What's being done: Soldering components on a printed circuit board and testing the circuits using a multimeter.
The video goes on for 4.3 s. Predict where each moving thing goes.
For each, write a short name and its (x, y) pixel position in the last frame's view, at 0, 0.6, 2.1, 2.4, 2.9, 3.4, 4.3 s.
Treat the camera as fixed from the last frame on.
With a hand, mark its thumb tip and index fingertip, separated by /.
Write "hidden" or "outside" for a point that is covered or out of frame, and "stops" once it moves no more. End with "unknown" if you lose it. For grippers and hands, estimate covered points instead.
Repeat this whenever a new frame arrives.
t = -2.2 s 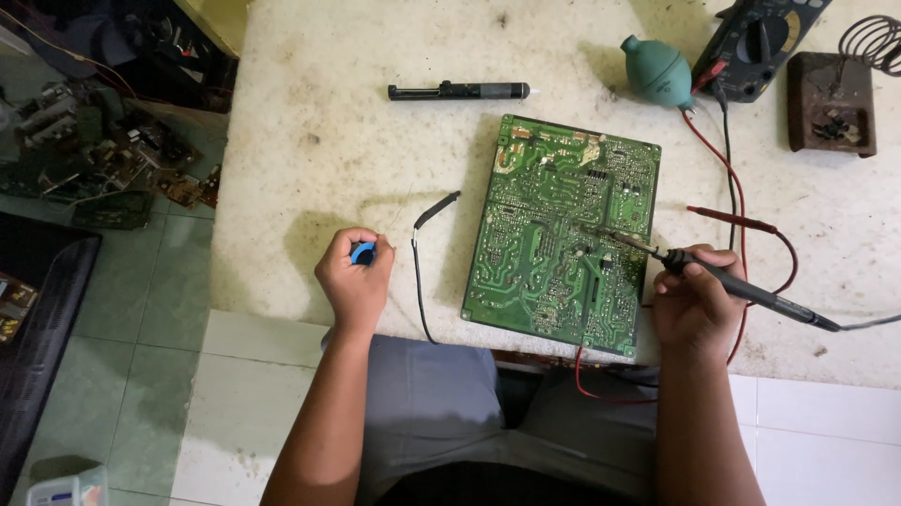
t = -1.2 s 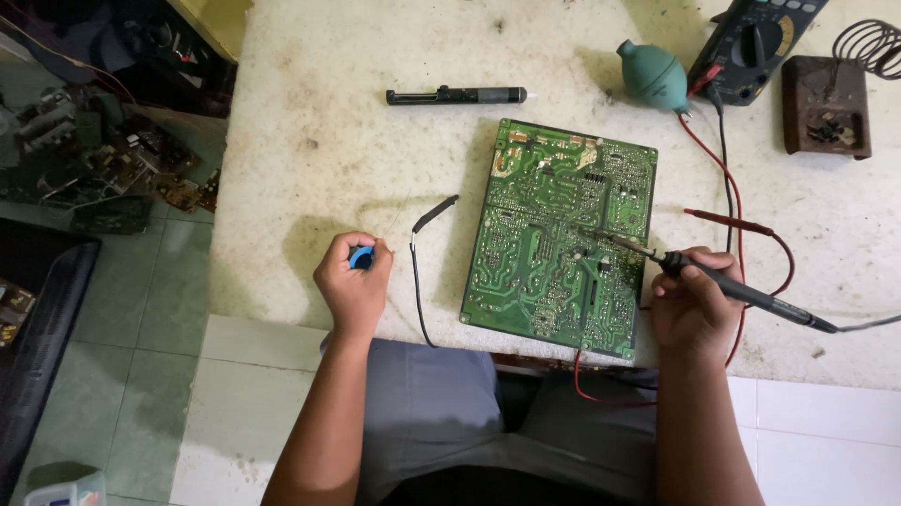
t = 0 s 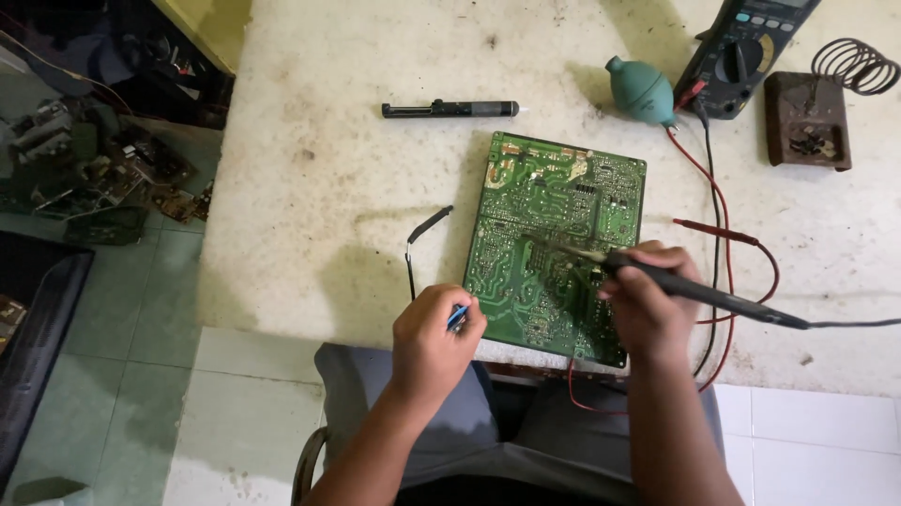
black soldering iron: (672, 284) (639, 287) (633, 288) (632, 287) (632, 287) (848, 343) outside
blue and yellow solder wire spool: (456, 318) (465, 308) (463, 308) (462, 308) (462, 309) (352, 289) (402, 170)
left hand: (471, 297)/(470, 304) (479, 289)/(476, 297) (476, 292)/(474, 298) (477, 291)/(474, 297) (477, 291)/(475, 297) (387, 260)/(370, 269) (411, 179)/(410, 144)
right hand: (623, 273)/(640, 265) (575, 269)/(595, 262) (572, 271)/(591, 264) (573, 271)/(592, 264) (573, 272)/(591, 263) (807, 348)/(802, 318) outside

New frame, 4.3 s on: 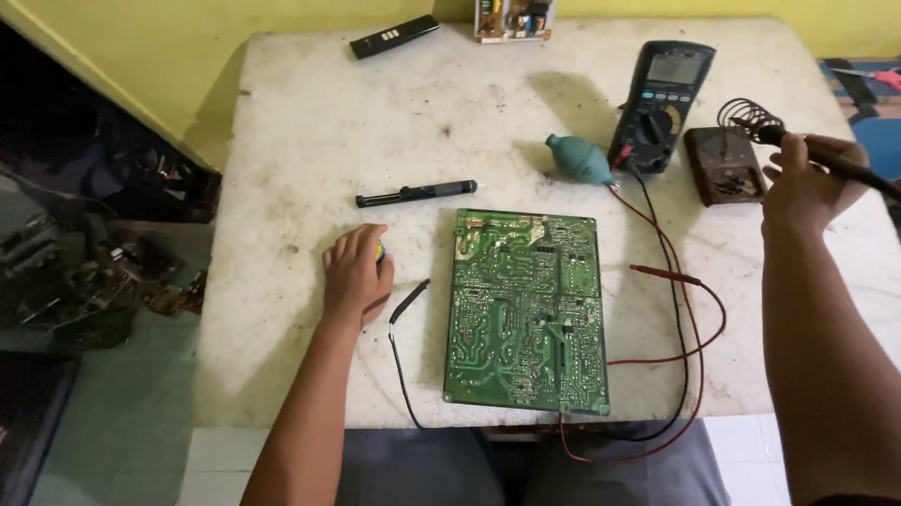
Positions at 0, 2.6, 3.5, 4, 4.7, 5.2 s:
black soldering iron: (824, 157) (789, 155) stops
black multimeter probe: (410, 299) (410, 299) (380, 304) (449, 342) (435, 336) (435, 336)
red multimeter probe: (666, 274) (666, 274) (688, 273) (544, 298) (553, 314) (553, 315)
left hand: (388, 260)/(384, 229) (370, 274)/(367, 249) (382, 306)/(389, 295) (462, 343)/(459, 335) (450, 334)/(447, 334) (453, 331)/(449, 331)
right hand: (795, 134)/(817, 144) outside (693, 271)/(684, 272) (539, 304)/(552, 299) (543, 316)/(559, 318) (541, 315)/(557, 319)

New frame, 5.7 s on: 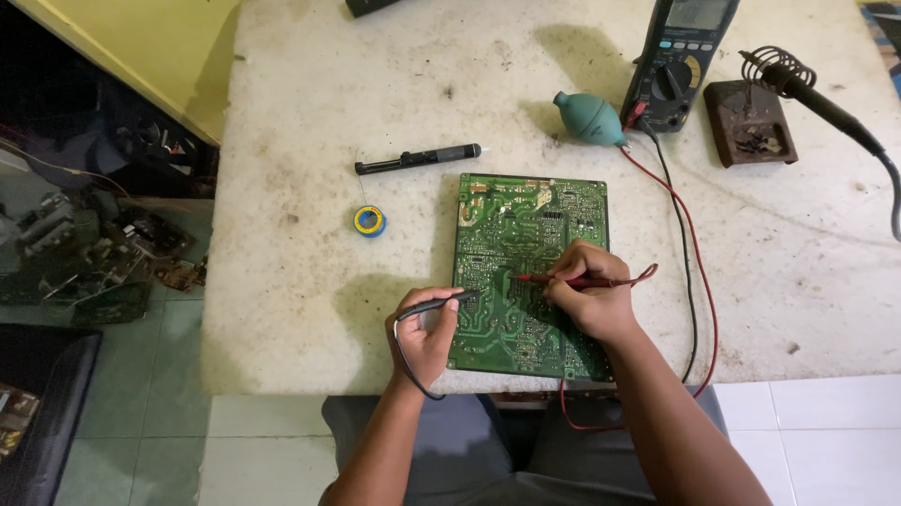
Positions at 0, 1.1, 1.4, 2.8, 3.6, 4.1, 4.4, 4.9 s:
red multimeter probe: (558, 280) (560, 279) (558, 280) (558, 281) (557, 280) (563, 276) (556, 337) (554, 349)
right hand: (548, 281)/(563, 286) (547, 281)/(563, 284) (547, 282)/(563, 284) (547, 281)/(561, 283) (548, 282)/(563, 285) (557, 282)/(571, 282) (557, 344)/(570, 340) (553, 356)/(571, 365)

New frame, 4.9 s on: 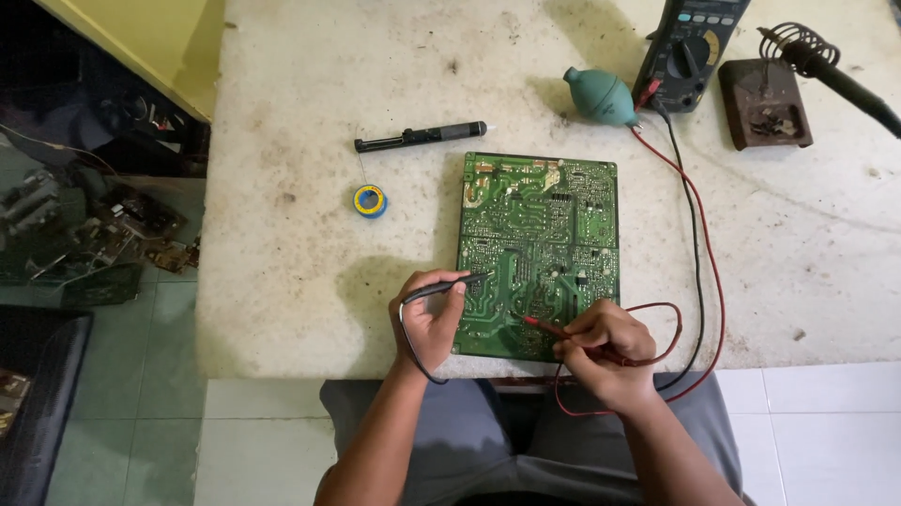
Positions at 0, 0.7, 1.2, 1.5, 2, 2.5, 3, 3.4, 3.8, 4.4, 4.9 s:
black multimeter probe: (443, 285) (443, 287) (443, 286) (443, 285) (444, 286) (443, 285) (418, 288) (420, 283) stops
red multimeter probe: (563, 335) (563, 335) (564, 336) (563, 335) (563, 335) (564, 334) (563, 334) (563, 334) (563, 334) (576, 325) (546, 243)
left hand: (465, 282)/(461, 281) (465, 282)/(461, 280) (465, 281)/(461, 279) (465, 282)/(461, 280) (465, 282)/(461, 280) (466, 282)/(462, 280) (431, 282)/(424, 284) (437, 276)/(428, 275) (439, 274)/(434, 273) stops
right hand: (560, 341)/(579, 350) (562, 338)/(578, 349) (561, 339)/(578, 349) (562, 338)/(580, 349) (562, 339)/(580, 350) (561, 338)/(580, 349) (562, 338)/(579, 348) (563, 338)/(579, 348) (561, 338)/(579, 348) (579, 329)/(596, 334) (536, 249)/(556, 246)

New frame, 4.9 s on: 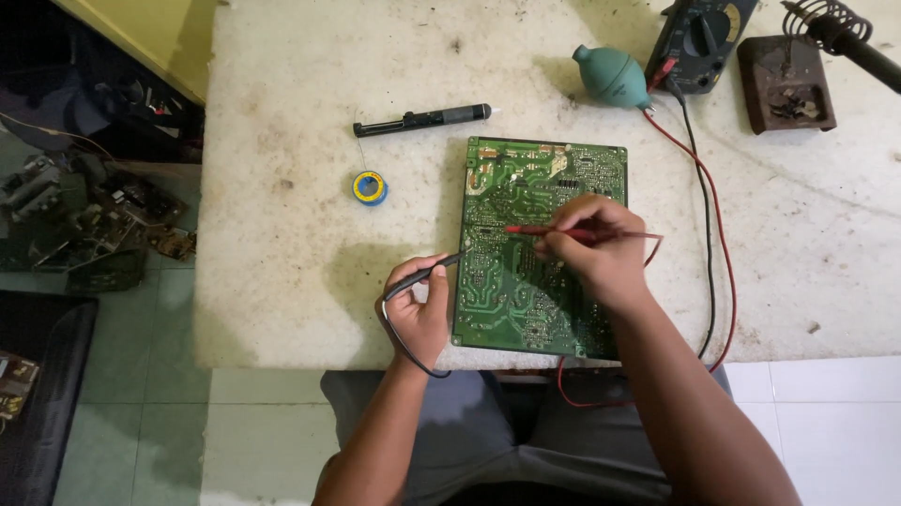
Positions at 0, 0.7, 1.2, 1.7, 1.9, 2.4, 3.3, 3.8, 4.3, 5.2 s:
red multimeter probe: (552, 232) (548, 243) (550, 242) (550, 243) (550, 243) (550, 243) (663, 167) (657, 177) stops
right hand: (542, 238)/(563, 236) (541, 245)/(556, 248) (541, 246)/(556, 249) (542, 245)/(556, 248) (540, 246)/(556, 249) (540, 246)/(557, 249) (662, 170)/(684, 175) (651, 177)/(674, 185) stops

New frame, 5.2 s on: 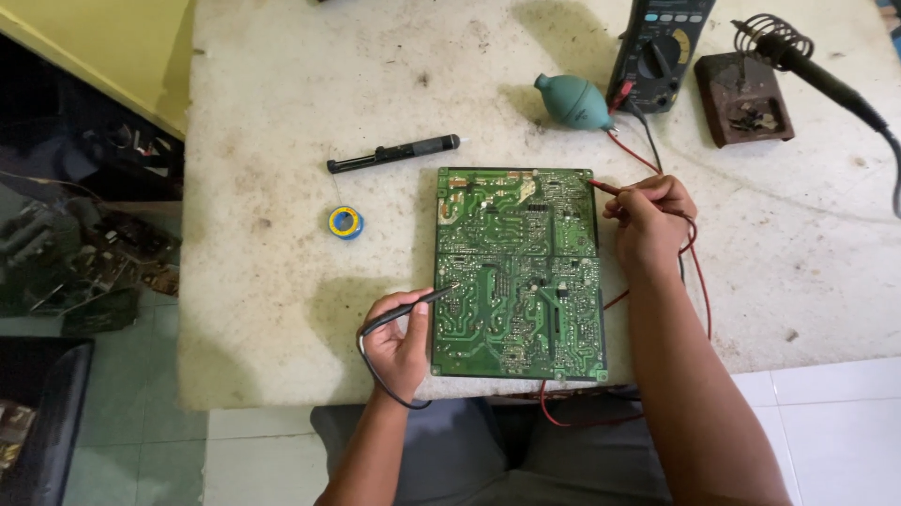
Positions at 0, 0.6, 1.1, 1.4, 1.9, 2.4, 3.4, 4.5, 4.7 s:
red multimeter probe: (624, 195) (620, 195) (621, 196) (623, 196) (622, 196) (622, 195) (635, 237) stops
right hand: (618, 197)/(641, 202) (619, 196)/(640, 203) (618, 196)/(641, 203) (618, 196)/(641, 202) (618, 196)/(638, 203) (616, 196)/(638, 202) (635, 239)/(659, 246) stops

